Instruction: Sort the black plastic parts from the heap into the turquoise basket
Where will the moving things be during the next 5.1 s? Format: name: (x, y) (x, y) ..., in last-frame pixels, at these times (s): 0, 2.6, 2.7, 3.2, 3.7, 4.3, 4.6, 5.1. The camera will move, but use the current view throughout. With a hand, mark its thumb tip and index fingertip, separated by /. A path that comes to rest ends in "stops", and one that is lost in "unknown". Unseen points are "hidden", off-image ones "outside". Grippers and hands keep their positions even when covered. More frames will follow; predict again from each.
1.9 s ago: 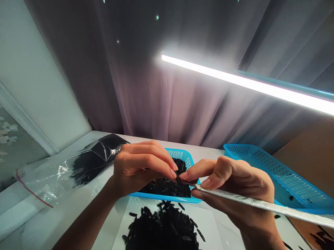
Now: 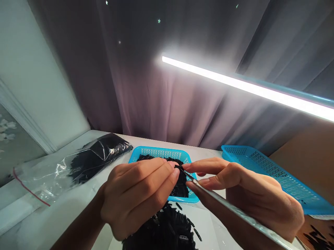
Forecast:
white pen-shaped craft knife: (242, 214) (237, 214) (238, 214) (239, 211) (226, 216) (258, 205) (246, 209) outside
small black plastic part: (179, 168) hidden hidden (179, 161) (179, 161) hidden hidden hidden
right hand: (192, 186)/(206, 194) (188, 175)/(199, 190) (188, 174)/(199, 188) (187, 175)/(200, 184) (189, 175)/(192, 184) (203, 155)/(211, 165) (204, 174)/(205, 178) (230, 224)/(220, 217)

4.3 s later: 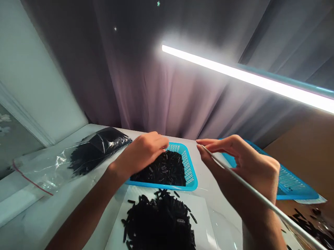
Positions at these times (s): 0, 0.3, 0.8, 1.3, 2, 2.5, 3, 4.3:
white pen-shaped craft knife: (250, 190) (238, 196) (229, 237) (230, 239) (232, 241) stops
large handful of black plastic parts: hidden hidden hidden (174, 221) (189, 228) (183, 235) (186, 233) (190, 242)
left hand: (162, 147)/(164, 151) (155, 162)/(155, 159) outside/(189, 223) (174, 231)/(177, 220) (192, 237)/(199, 231) (193, 233)/(207, 225) (184, 226)/(206, 220) (184, 212)/(188, 212)
right hand: (201, 147)/(208, 155) (201, 165)/(202, 169) (223, 209)/(214, 204) (201, 237)/(196, 222) (184, 204)/(185, 211) (182, 210)/(181, 203) (185, 209)/(183, 203) (188, 213)/(188, 217)

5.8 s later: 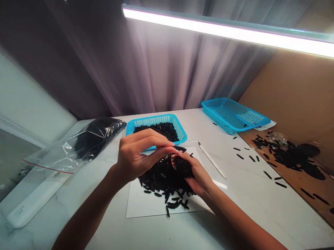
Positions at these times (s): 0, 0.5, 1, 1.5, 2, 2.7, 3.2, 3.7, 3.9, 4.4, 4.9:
small black plastic part: hidden hidden hidden hidden hidden (169, 147) (168, 154) hidden hidden hidden hidden
left hand: (177, 149)/(174, 148) (164, 132)/(163, 131) (163, 132)/(161, 121) (161, 134)/(157, 118) (165, 141)/(161, 124) (173, 154)/(168, 146) (172, 163)/(165, 151) (179, 174)/(182, 163) (178, 161)/(180, 161) (180, 153)/(177, 143) (181, 159)/(177, 151)

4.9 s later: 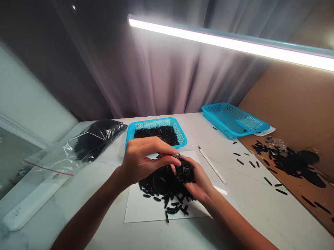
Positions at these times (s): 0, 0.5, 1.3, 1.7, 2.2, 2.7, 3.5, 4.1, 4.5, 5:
small black plastic part: (176, 156) (183, 162) (186, 165) (188, 166) (188, 162) (190, 160) (190, 160) (185, 158) (187, 155) (188, 154)
left hand: (181, 163)/(178, 155) (183, 168)/(181, 164) (180, 170)/(187, 174) (184, 170)/(190, 170) (184, 168)/(188, 168) (190, 167)/(194, 166) (187, 161)/(187, 164) (185, 159)/(182, 163) (180, 150)/(178, 157) (185, 156)/(186, 156)
right hand: (180, 157)/(178, 156) (177, 156)/(176, 159) (185, 165)/(179, 160) (187, 165)/(187, 164) (187, 163)/(186, 162) (188, 162)/(188, 160) (188, 162)/(190, 162) (184, 162)/(184, 161) (187, 157)/(186, 157) (189, 157)/(187, 155)

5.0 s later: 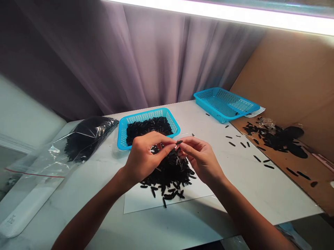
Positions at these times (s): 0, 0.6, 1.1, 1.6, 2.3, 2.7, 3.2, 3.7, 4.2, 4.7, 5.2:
small handful of black plastic parts: hidden hidden hidden hidden hidden hidden hidden hidden (161, 151) (161, 150) (173, 153)
left hand: (175, 145)/(176, 145) (165, 145)/(169, 134) (174, 148)/(174, 144) (174, 147)/(173, 145) (174, 146)/(173, 143) (176, 146)/(175, 144) (177, 149)/(174, 147) (151, 139)/(152, 133) (150, 161)/(154, 159) (157, 151)/(160, 149) (170, 150)/(177, 147)
right hand: (179, 144)/(178, 143) (182, 143)/(182, 145) (181, 144)/(181, 149) (181, 144)/(183, 144) (180, 144)/(181, 139) (179, 146)/(180, 142) (181, 149)/(183, 146) (155, 190)/(154, 154) (163, 159)/(162, 153) (161, 158)/(161, 149) (173, 140)/(170, 143)

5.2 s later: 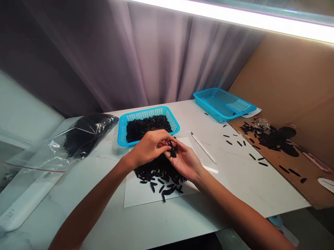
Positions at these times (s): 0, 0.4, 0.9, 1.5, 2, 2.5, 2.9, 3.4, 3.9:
small handful of black plastic parts: (173, 150) (175, 150) (181, 149) hidden hidden (180, 146) (180, 151) (182, 150) hidden
left hand: (170, 146)/(177, 144) (172, 144)/(177, 143) (172, 141)/(172, 139) (173, 140)/(173, 138) (174, 141)/(174, 139) (155, 123)/(153, 114) (171, 144)/(174, 144) (169, 139)/(171, 139) (170, 140)/(171, 140)
right hand: (174, 137)/(171, 140) (174, 139)/(172, 139) (175, 139)/(173, 139) (177, 139)/(177, 138) (180, 139)/(179, 139) (180, 137)/(171, 136) (176, 141)/(168, 135) (176, 140)/(170, 139) (177, 139)/(174, 141)

